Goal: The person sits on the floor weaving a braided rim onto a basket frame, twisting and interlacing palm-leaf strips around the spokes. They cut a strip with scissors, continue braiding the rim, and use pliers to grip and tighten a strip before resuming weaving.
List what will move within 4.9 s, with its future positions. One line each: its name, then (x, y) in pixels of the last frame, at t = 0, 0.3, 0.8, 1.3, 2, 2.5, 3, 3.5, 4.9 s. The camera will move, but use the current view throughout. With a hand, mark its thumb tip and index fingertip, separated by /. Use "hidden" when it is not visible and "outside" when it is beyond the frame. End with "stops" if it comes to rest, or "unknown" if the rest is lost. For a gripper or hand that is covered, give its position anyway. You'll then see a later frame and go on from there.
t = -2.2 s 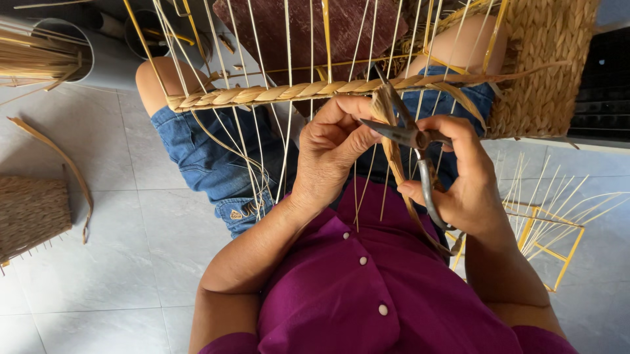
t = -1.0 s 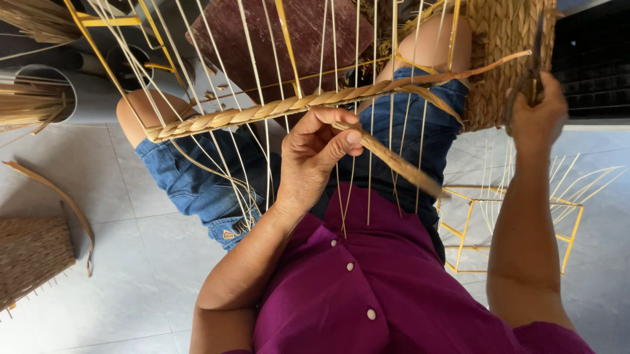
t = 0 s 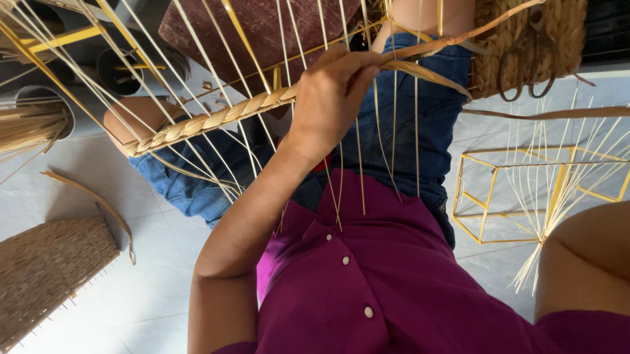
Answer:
yellow wire basket frame with spokes and braided rim: (266, 84) (261, 82) (260, 74) (244, 67) (245, 73) (249, 73) (254, 65) (257, 57) (251, 56)
wide dried palm-leaf strip: (551, 114) (463, 53) (442, 43) (505, 40) (457, 40) (431, 46) (448, 69) (462, 56) hidden
thin brown palm-leaf strip: (468, 35) hidden hidden hidden (472, 16) (472, 16) (472, 16) (439, 21) hidden
left hand: (374, 67)/(374, 53) (390, 48)/(386, 42) (381, 69)/(378, 64) (377, 51)/(367, 47) (377, 45)/(377, 38) (379, 51)/(376, 34) (390, 68)/(393, 48) (385, 40)/(380, 16) (383, 38)/(384, 35)
right hand: (519, 83)/(521, 63) (445, 58)/(449, 42) (407, 49)/(413, 33) (381, 56)/(395, 41) (408, 94)/(410, 82) (420, 46)/(431, 45) (419, 77)/(440, 62) (440, 57)/(451, 48) (392, 38)/(398, 30)

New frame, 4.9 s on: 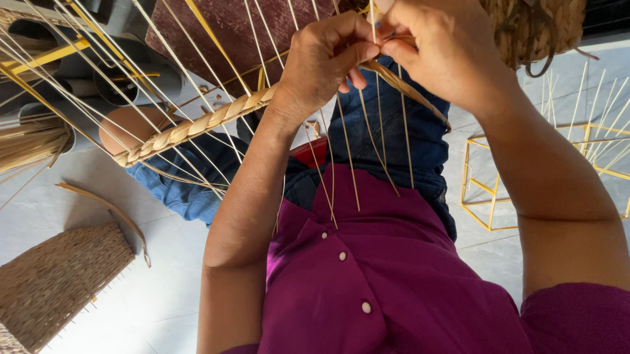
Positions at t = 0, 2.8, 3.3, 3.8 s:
wide dried palm-leaf strip: hidden (413, 15) (440, 29) (464, 40)
thin brown palm-leaf strip: hidden (448, 49) (464, 46) (438, 52)
left hand: (377, 45)/(378, 41) (387, 38)/(388, 36) (414, 32)/(414, 23) (391, 35)/(379, 5)
right hand: (386, 43)/(393, 34) outside (449, 13)/(455, 21) (454, 57)/(477, 24)

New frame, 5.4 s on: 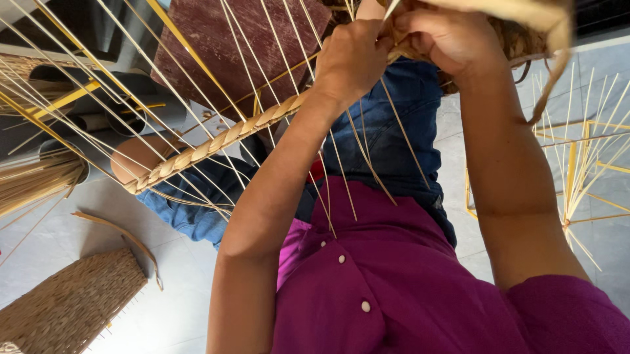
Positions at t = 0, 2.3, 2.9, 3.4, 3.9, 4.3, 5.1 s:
wide dried palm-leaf strip: (527, 12) (527, 37) (504, 104) (473, 45) (454, 39) (484, 21) (466, 52)
thin brown palm-leaf strip: hidden hidden hidden (539, 68) (539, 68) (351, 26) (315, 154)
left hand: (397, 25)/(392, 30) (439, 27)/(433, 8) (416, 8)/outside (382, 18)/(377, 2) (376, 5)/outside (360, 72)/(363, 69) (288, 203)/(280, 215)

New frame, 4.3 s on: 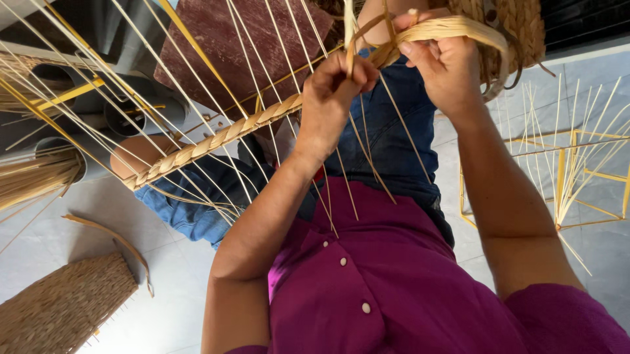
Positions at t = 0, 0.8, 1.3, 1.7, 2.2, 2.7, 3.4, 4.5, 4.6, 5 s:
wide dried palm-leaf strip: (477, 31) (460, 61) (450, 70) (470, 33) (313, 21) (201, 89) (211, 144) stops
thin brown palm-leaf strip: (350, 34) (315, 155) (273, 208) (273, 212) (269, 206) (273, 228) (274, 235) (280, 18) (242, 50) (264, 67)
left hand: (359, 78)/(362, 75) (289, 202)/(280, 214) (354, 52)/(363, 48) (395, 34)/(383, 36) outside (364, 45)/(352, 33) (365, 72)/(354, 55) (272, 11)/(314, 31) (297, 25)/(327, 33) (349, 20)/(359, 31)
right hand: (401, 37)/(401, 19) (383, 41)/(377, 30) (382, 30)/(384, 27) (382, 23)/(380, 31) (369, 27)/(369, 27) (383, 35)/(369, 28) (376, 23)/(381, 21) (361, 50)/(366, 42) (361, 46)/(372, 42) (368, 42)/(373, 30)

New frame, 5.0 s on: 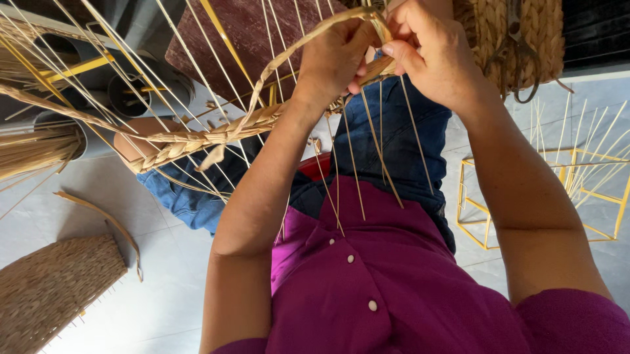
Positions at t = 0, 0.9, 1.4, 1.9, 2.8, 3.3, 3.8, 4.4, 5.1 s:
yellow wire basket frame with spokes and braided rim: (262, 101) (263, 104) (262, 103) (260, 101) (258, 60) stops
wide dried palm-leaf strip: (222, 135) (215, 137) (226, 154) (224, 146) stops
thin brown palm-leaf strip: (281, 59) (257, 35) (250, 68) (238, 93) stops
long tapered palm-leaf strip: hidden hidden hidden hidden hidden outside (359, 101) (244, 144) (215, 111)
left hand: (370, 19)/(378, 31) (350, 56)/(342, 25) (333, 85)/(322, 80) (190, 164)/(191, 152) (339, 137)/(336, 130) (332, 128)/(333, 115) (336, 136)/(331, 107) (90, 212)/(72, 198) (339, 85)/(342, 65)
right hand: (386, 42)/(392, 31) (378, 49)/(377, 37) (372, 40)/(378, 38) outside/(384, 1) unknown

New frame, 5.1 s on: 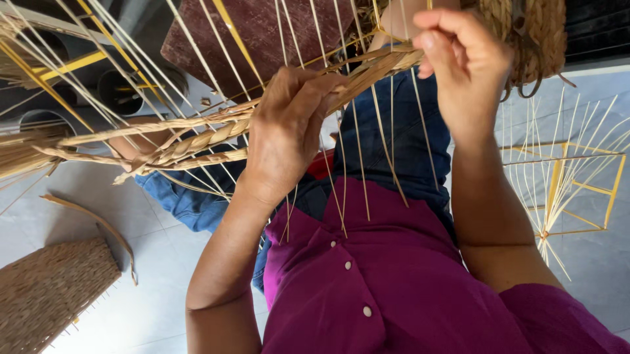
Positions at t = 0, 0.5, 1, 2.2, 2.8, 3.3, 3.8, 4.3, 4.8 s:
yellow wire basket frame with spokes and braided rim: (270, 98) (257, 102) (260, 103) stops
wide dried palm-leaf strip: (224, 157) (224, 157) (224, 157) (232, 132) (241, 68) (285, 146) (252, 103) (302, 26) (217, 55)
long tapered palm-leaf strip: (212, 119) (208, 137) (207, 124) (222, 125) (232, 130) (279, 112) (323, 90) (268, 116) (226, 132)
left hand: (337, 92)/(340, 71) (374, 56)/(373, 49) (378, 58)/(376, 51) (373, 47)/(376, 37) (351, 40)/(362, 40) outside/(264, 29) (236, 92)/(281, 73) (150, 53)/outside (327, 56)/(315, 41)
right hand: (420, 36)/(419, 20) (395, 48)/(404, 50) (407, 67)/(408, 66) (383, 65)/(382, 48) (374, 47)/(374, 43) (375, 35)/(371, 37) (377, 27)/(372, 25) (361, 35)/(357, 32) (362, 48)/(363, 37)

